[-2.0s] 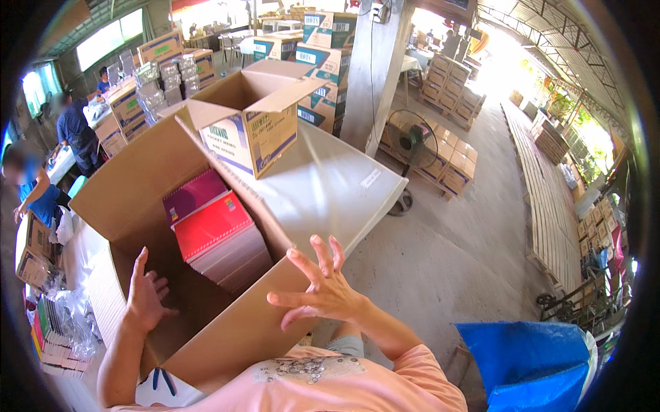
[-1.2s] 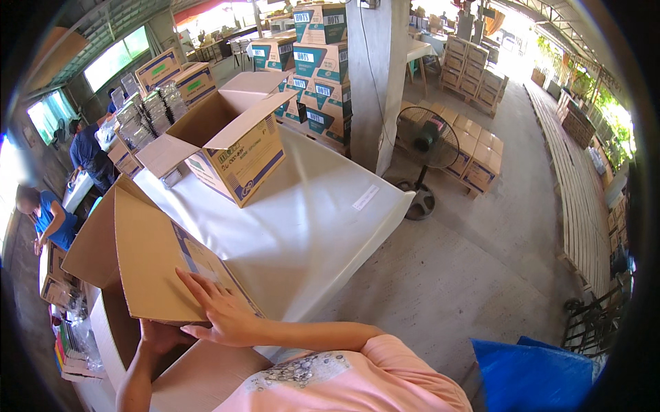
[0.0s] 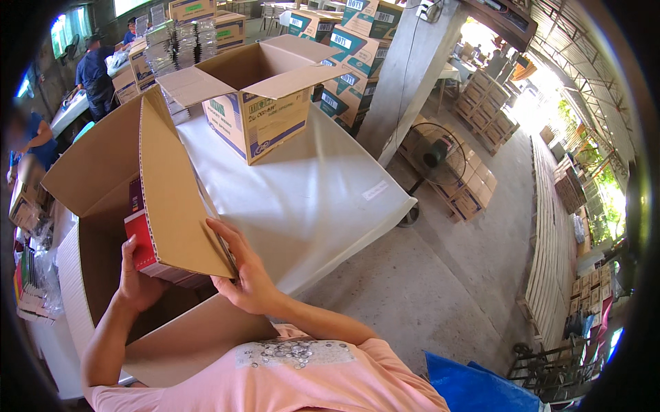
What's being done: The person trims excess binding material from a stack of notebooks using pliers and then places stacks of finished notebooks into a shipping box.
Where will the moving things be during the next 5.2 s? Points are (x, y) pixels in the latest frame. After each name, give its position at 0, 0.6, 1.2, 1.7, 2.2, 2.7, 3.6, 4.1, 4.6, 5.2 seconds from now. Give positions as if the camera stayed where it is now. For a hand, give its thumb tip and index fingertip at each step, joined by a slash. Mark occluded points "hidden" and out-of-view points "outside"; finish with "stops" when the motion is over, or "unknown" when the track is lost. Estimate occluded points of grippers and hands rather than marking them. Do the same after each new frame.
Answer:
left hand: (129, 236)/(170, 233) (136, 222)/(168, 220) (150, 215)/(178, 218) (152, 218)/(183, 221) (152, 223)/(182, 228) (155, 227)/(182, 230) (159, 237)/(182, 235) (167, 241)/(185, 242) (165, 245)/(185, 254) (162, 244)/(184, 254)
right hand: (216, 273)/(214, 219) (226, 265)/(229, 221) (241, 254)/(256, 217) (244, 255)/(260, 222) (242, 257)/(257, 220) (242, 255)/(257, 225) (241, 254)/(259, 223) (243, 253)/(260, 224) (235, 262)/(246, 224) (234, 266)/(240, 222)

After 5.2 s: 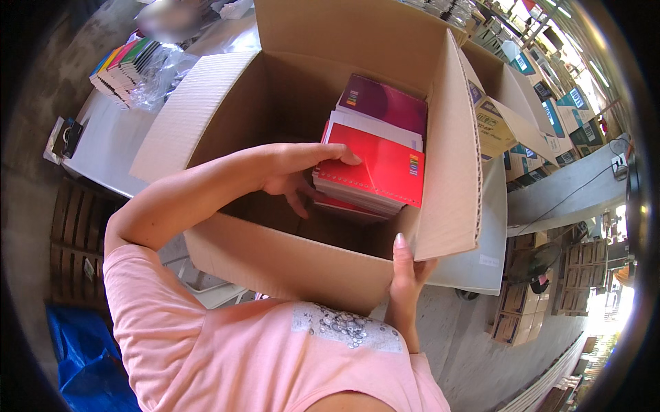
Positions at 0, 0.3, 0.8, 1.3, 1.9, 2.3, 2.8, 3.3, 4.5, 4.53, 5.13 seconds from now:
stack of red-covered unbound notebooks: (371, 168) (368, 169) (366, 161) (370, 165) (376, 162) (375, 161) (376, 158) (360, 159) (365, 154) (365, 154) (377, 155)
left hand: (360, 159)/(348, 176) (333, 127)/(350, 163) (316, 120)/(341, 157) (343, 135)/(341, 173) (359, 163)/(350, 166) (360, 199)/(357, 173) (320, 214)/(333, 175) (325, 195)/(326, 157) (316, 178)/(321, 138) (317, 177)/(321, 144) (317, 105)/(330, 162)

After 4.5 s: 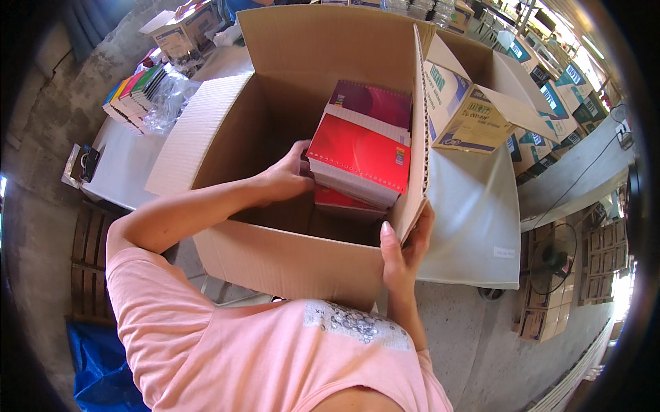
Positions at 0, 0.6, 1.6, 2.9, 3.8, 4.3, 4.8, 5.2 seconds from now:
stack of red-covered unbound notebooks: (359, 156) (368, 155) (359, 159) (103, 214) (123, 218) (152, 214) (137, 174) (143, 178)
large open cardboard box: (309, 160) (319, 163) (309, 153) (350, 141) (309, 145) stops
left hand: (316, 182)/(317, 151) (307, 116)/(327, 167) (334, 115)/(354, 141) (73, 239)/(85, 226) (112, 231)/(121, 226) (137, 216)/(151, 215) (131, 196)/(128, 161) (135, 198)/(135, 164)
right hand: (388, 226)/(416, 187) (394, 228)/(424, 196) (393, 225)/(417, 185) (424, 201)/(455, 179) (186, 259)/(180, 236) (173, 208)/(194, 188) (149, 195)/(158, 150) (160, 199)/(164, 157)

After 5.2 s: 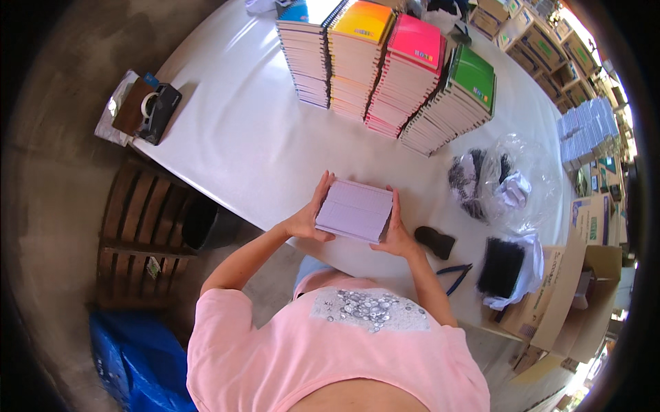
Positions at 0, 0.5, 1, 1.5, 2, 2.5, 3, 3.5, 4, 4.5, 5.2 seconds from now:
stack of red-covered unbound notebooks: (355, 210) (358, 207) (355, 212) (361, 176) (358, 170) (372, 170) stops
left hand: (332, 240)/(324, 169) (332, 244)/(329, 175) (332, 237)/(327, 171) (346, 175)/(329, 142) (347, 168)/(317, 121) (379, 170)/(382, 112) (571, 345)/(586, 337) (555, 302)/(545, 286) (562, 301)/(546, 303) (557, 303)/(547, 307) (559, 307)/(550, 315)
right hand: (369, 244)/(399, 188) (361, 244)/(400, 195) (363, 245)/(394, 195) (368, 201)/(368, 191) (367, 187)/(366, 186) (396, 282)/(404, 243) (526, 378)/(554, 375) (531, 344)/(560, 331) (527, 344)/(553, 334) stops

